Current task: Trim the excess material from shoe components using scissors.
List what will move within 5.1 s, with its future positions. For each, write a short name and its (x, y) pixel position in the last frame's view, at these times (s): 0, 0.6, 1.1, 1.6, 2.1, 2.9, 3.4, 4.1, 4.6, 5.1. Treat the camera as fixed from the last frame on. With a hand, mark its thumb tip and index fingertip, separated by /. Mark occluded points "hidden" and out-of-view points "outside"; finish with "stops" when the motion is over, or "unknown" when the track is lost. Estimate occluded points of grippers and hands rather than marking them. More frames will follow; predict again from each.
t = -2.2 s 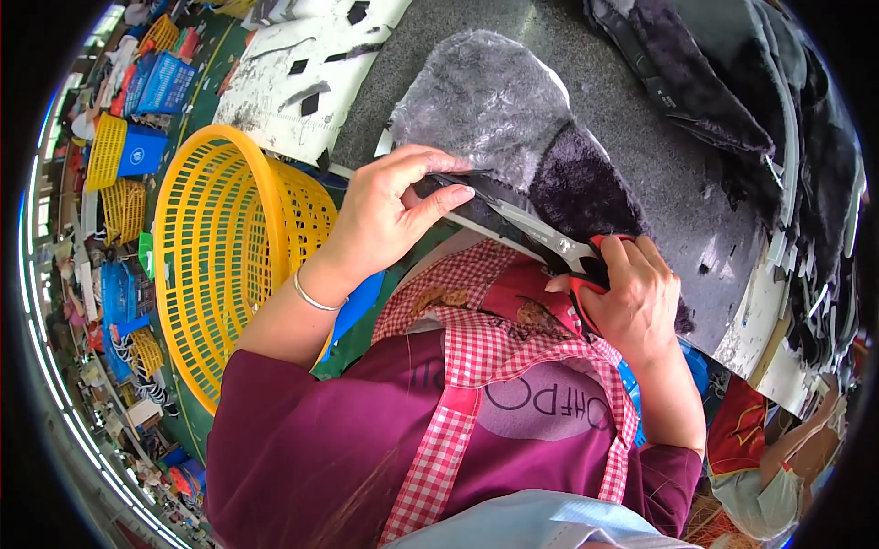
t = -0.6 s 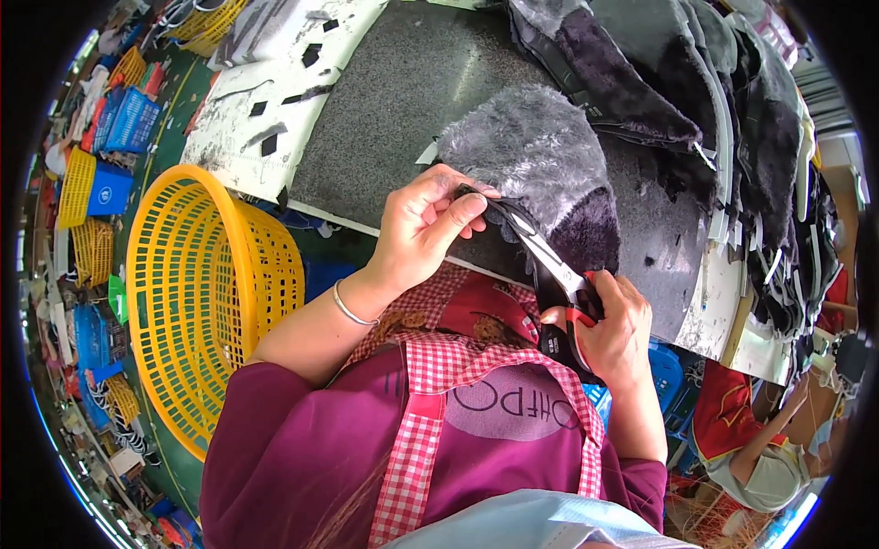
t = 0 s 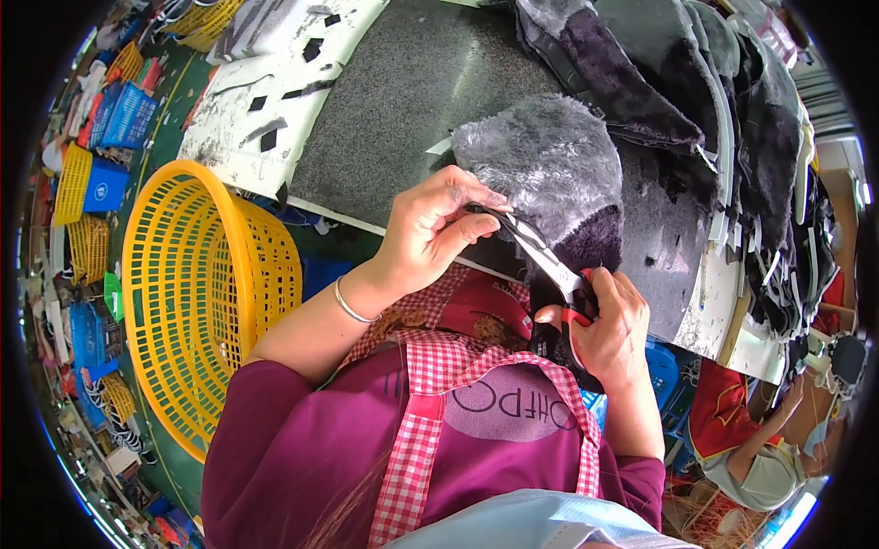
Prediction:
red-handled scissors: (566, 280) (559, 277) (564, 242) (463, 144) (234, 317) (227, 363) (217, 348) (203, 321) (197, 333) (628, 352)
grey and purple fur shoe lining: (563, 195) (565, 215) (475, 223) (452, 172) (452, 172) (452, 172) (452, 172) (452, 172) (452, 172) (551, 225)
large yellow plastic basket: (217, 299) (217, 299) (217, 299) (217, 299) (221, 313) (214, 320) (203, 307) (193, 298) (176, 300) (170, 289)
blue plastic bin: (323, 274) (323, 274) (323, 274) (313, 301) hidden hidden hidden (270, 298) (273, 304) (270, 285)
left hand: (492, 222)/(499, 206) (500, 253)/(506, 224) (480, 255)/(468, 178) (322, 301)/(321, 302) (310, 297)/(310, 294) (289, 328)/(288, 322) (288, 348)/(286, 340) (271, 335)/(269, 327) (273, 307)/(274, 299) (478, 169)/(520, 141)
right hand: (538, 314)/(588, 285) (535, 310)/(584, 281) (548, 273)/(578, 248) (435, 205)/(460, 187) (261, 309)/(228, 290) (228, 337)/(227, 331) (219, 317)/(214, 314) (204, 291)/(193, 290) (222, 306)/(202, 294) (580, 353)/(623, 339)

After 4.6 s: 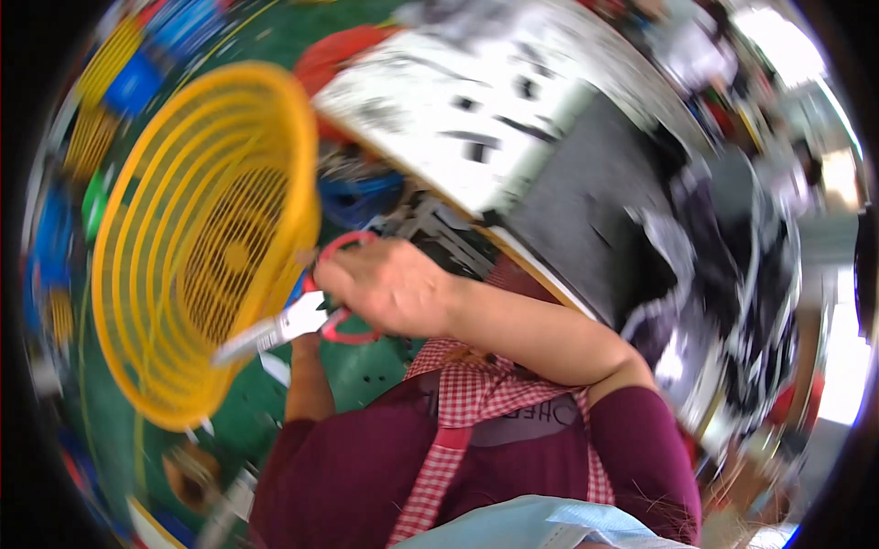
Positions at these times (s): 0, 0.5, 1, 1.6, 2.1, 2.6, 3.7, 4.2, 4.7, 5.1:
red-handled scissors: (302, 316) (646, 406) (720, 222) (648, 324) (638, 316) (636, 314) (626, 296) (613, 297) (652, 294) (716, 277)
grey and purple fur shoe lining: (666, 281) (679, 320) (676, 264) (632, 231) (621, 229) (621, 222) (631, 219) (639, 219) (630, 212) (564, 43)
large yellow plastic basket: (217, 247) (261, 232) stops
blue plastic bin: (295, 288) (332, 288) (416, 286) stops
left hand: (298, 292)/(300, 284) (620, 263)/(658, 260) (592, 286)/(620, 281) (600, 302)/(601, 283) (595, 295)/(600, 284) (599, 294)/(606, 283) (623, 273)/(615, 269) (633, 248)/(629, 257) (624, 195)/(618, 150) (562, 21)/(560, 1)
right hand: (353, 294)/(336, 271) (617, 402)/(642, 397) (729, 229)/(747, 212) (645, 348)/(668, 318) (640, 342)/(658, 311) (635, 334)/(655, 307) (627, 321)/(648, 287) (611, 327)/(630, 296) (650, 317)/(671, 302) (722, 299)/(735, 285)

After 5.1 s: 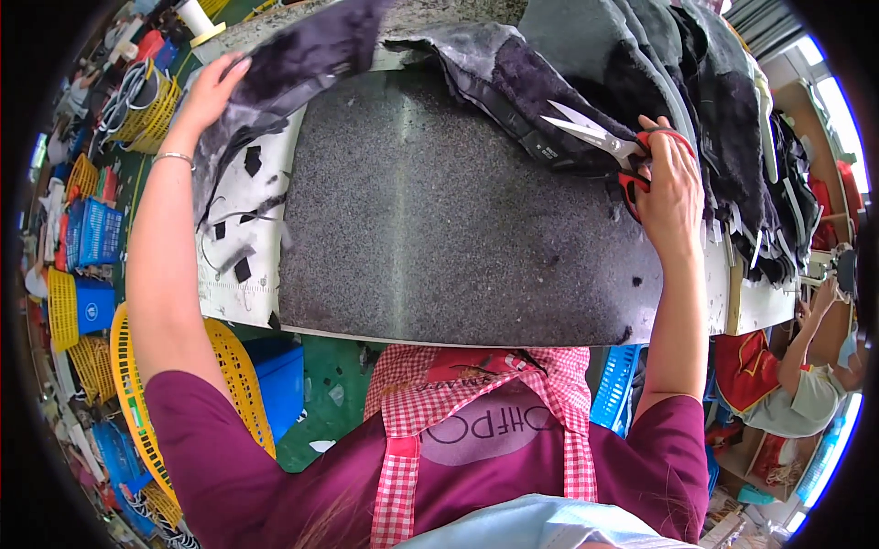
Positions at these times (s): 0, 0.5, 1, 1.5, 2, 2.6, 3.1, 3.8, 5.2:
red-handled scissors: (614, 145) (552, 241) (577, 340) (606, 316) (565, 278) (555, 292) (548, 302) (583, 305) (606, 303)
grey and purple fur shoe lining: (268, 80) (223, 188) stops
grey and purple fur shoe lining: (515, 80) (476, 125) (416, 196) (419, 201) (410, 191) (421, 202) (429, 211) (439, 214) (447, 211)
grey and purple fur shoe lining: hidden (536, 153) (521, 198) stops
left hand: (244, 71)/(238, 53) (476, 228)/(505, 194) (518, 295)/(511, 267) (503, 334)/(503, 323) (485, 299)/(502, 294) (480, 305)/(498, 298) (490, 312)/(505, 306) (522, 294)/(523, 282) (555, 279)/(550, 279)
right hand: (647, 165)/(646, 137) (561, 251)/(568, 226) (571, 382)/(562, 349) (572, 363)/(607, 319) (579, 313)/(591, 258) (562, 320)/(578, 273) (568, 322)/(577, 286) (587, 334)/(606, 297) (602, 341)/(624, 306)

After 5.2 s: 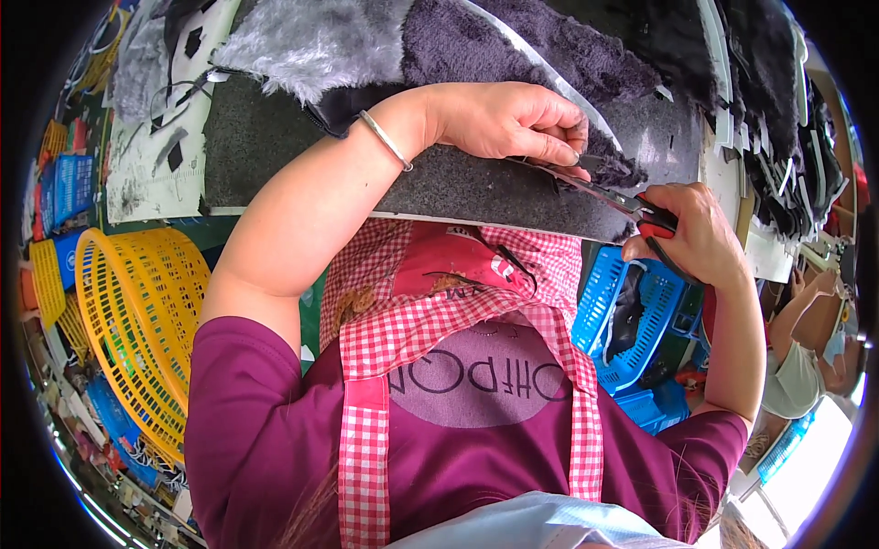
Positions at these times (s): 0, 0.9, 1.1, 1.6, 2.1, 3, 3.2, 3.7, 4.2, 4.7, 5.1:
red-handled scissors: (629, 207) (628, 201) (621, 200) (560, 173) (558, 171) (577, 181) (547, 167) (502, 148) (494, 152) (507, 169) (524, 184)
grey and purple fur shoe lining: (426, 55) (420, 55) (419, 51) (416, 44) (420, 35) (483, 123) (488, 122) (469, 97) (440, 74) (433, 92) (432, 124)
left hand: (573, 164)/(565, 164) (581, 157)/(575, 162) (581, 150)/(581, 153) (592, 105)/(589, 121) (460, 146)/(440, 142) (519, 158)/(507, 159) (530, 134)/(524, 141) (505, 43)/(525, 63) (411, 90)/(409, 82) (397, 153)/(406, 139) (397, 179)/(385, 173)
right hand: (622, 254)/(649, 216) (623, 249)/(660, 216) (615, 248)/(661, 218) (584, 215)/(617, 179) (574, 205)/(606, 173) (575, 243)/(623, 186) (556, 223)/(603, 173) (518, 188)/(553, 138) (524, 187)/(535, 135) (533, 210)/(548, 158) (562, 218)/(571, 164)

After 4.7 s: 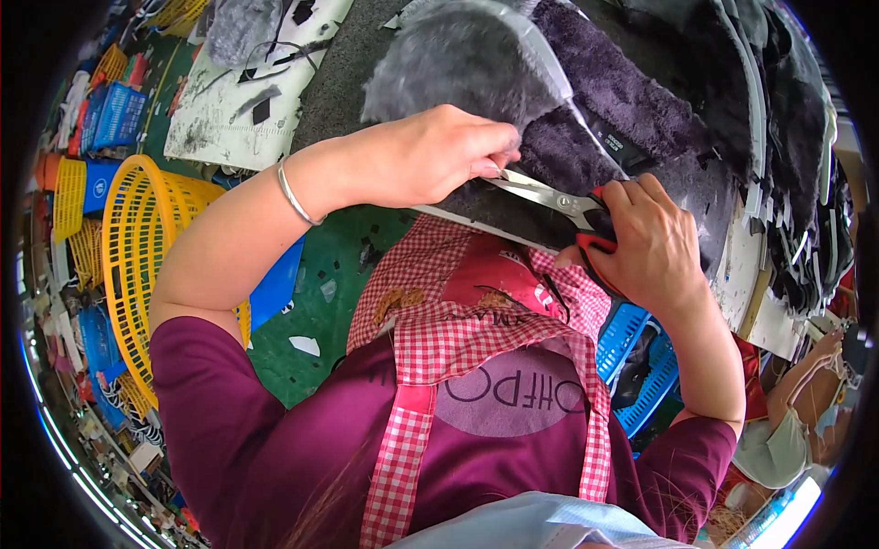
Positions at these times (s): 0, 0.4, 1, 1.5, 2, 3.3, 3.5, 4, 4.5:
red-handled scissors: (570, 205) (584, 220) (576, 216) (563, 204) (561, 221) (578, 239) (578, 241) (566, 242) (617, 200)
grey and purple fur shoe lining: (529, 124) (524, 149) (527, 148) (530, 147) (525, 137) (571, 133) (578, 142) (580, 163) (565, 173)
left hand: (487, 167)/(496, 158) (482, 189)/(472, 182) (493, 195)/(482, 184) (484, 192)/(485, 172) (451, 219)/(439, 176) (485, 177)/(485, 159) (491, 187)/(490, 170) (514, 225)/(513, 196) (491, 207)/(487, 180)
right hand: (585, 244)/(606, 202) (610, 255)/(626, 209) (600, 254)/(618, 202) (590, 239)/(605, 187) (569, 260)/(600, 213) (564, 280)/(607, 245) (564, 284)/(609, 245) (549, 293)/(602, 244) (595, 241)/(645, 215)

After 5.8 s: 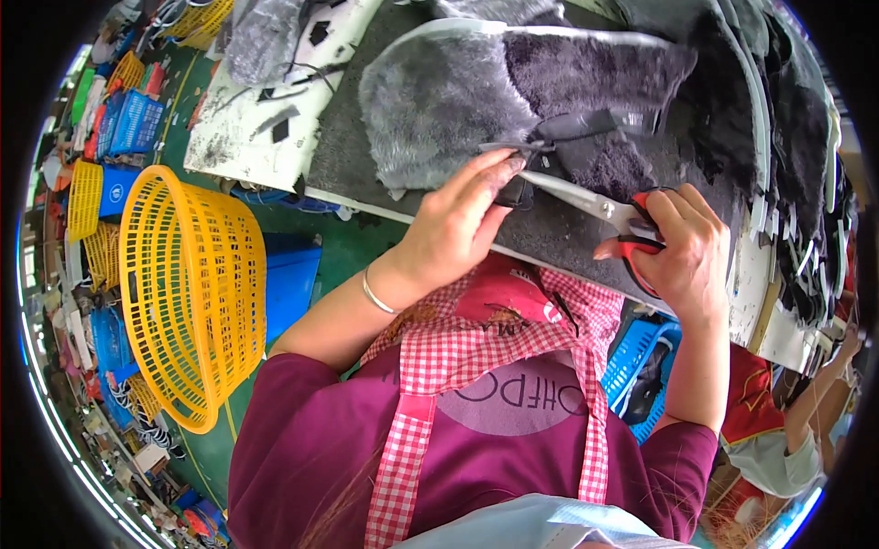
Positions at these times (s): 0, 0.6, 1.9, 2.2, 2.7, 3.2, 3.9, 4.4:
red-handled scissors: (614, 213) (589, 258) (557, 232) (559, 233) (564, 228) (550, 210) (559, 216) (548, 221)
grey and purple fur shoe lining: (508, 93) (480, 119) (486, 107) (486, 106) (486, 108) (491, 108) stops
left hand: (501, 203)/(517, 163) (476, 248)/(476, 210) (493, 213)/(497, 196) (504, 218)/(503, 195) (481, 220)/(478, 206) (507, 211)/(497, 194) (485, 213)/(482, 199) (497, 203)/(510, 186)
right hand: (607, 248)/(645, 210) (594, 287)/(621, 249) (576, 265)/(598, 222) (585, 264)/(599, 219) (590, 259)/(600, 214) (578, 241)/(589, 191) (583, 255)/(601, 196) (571, 244)/(590, 210)

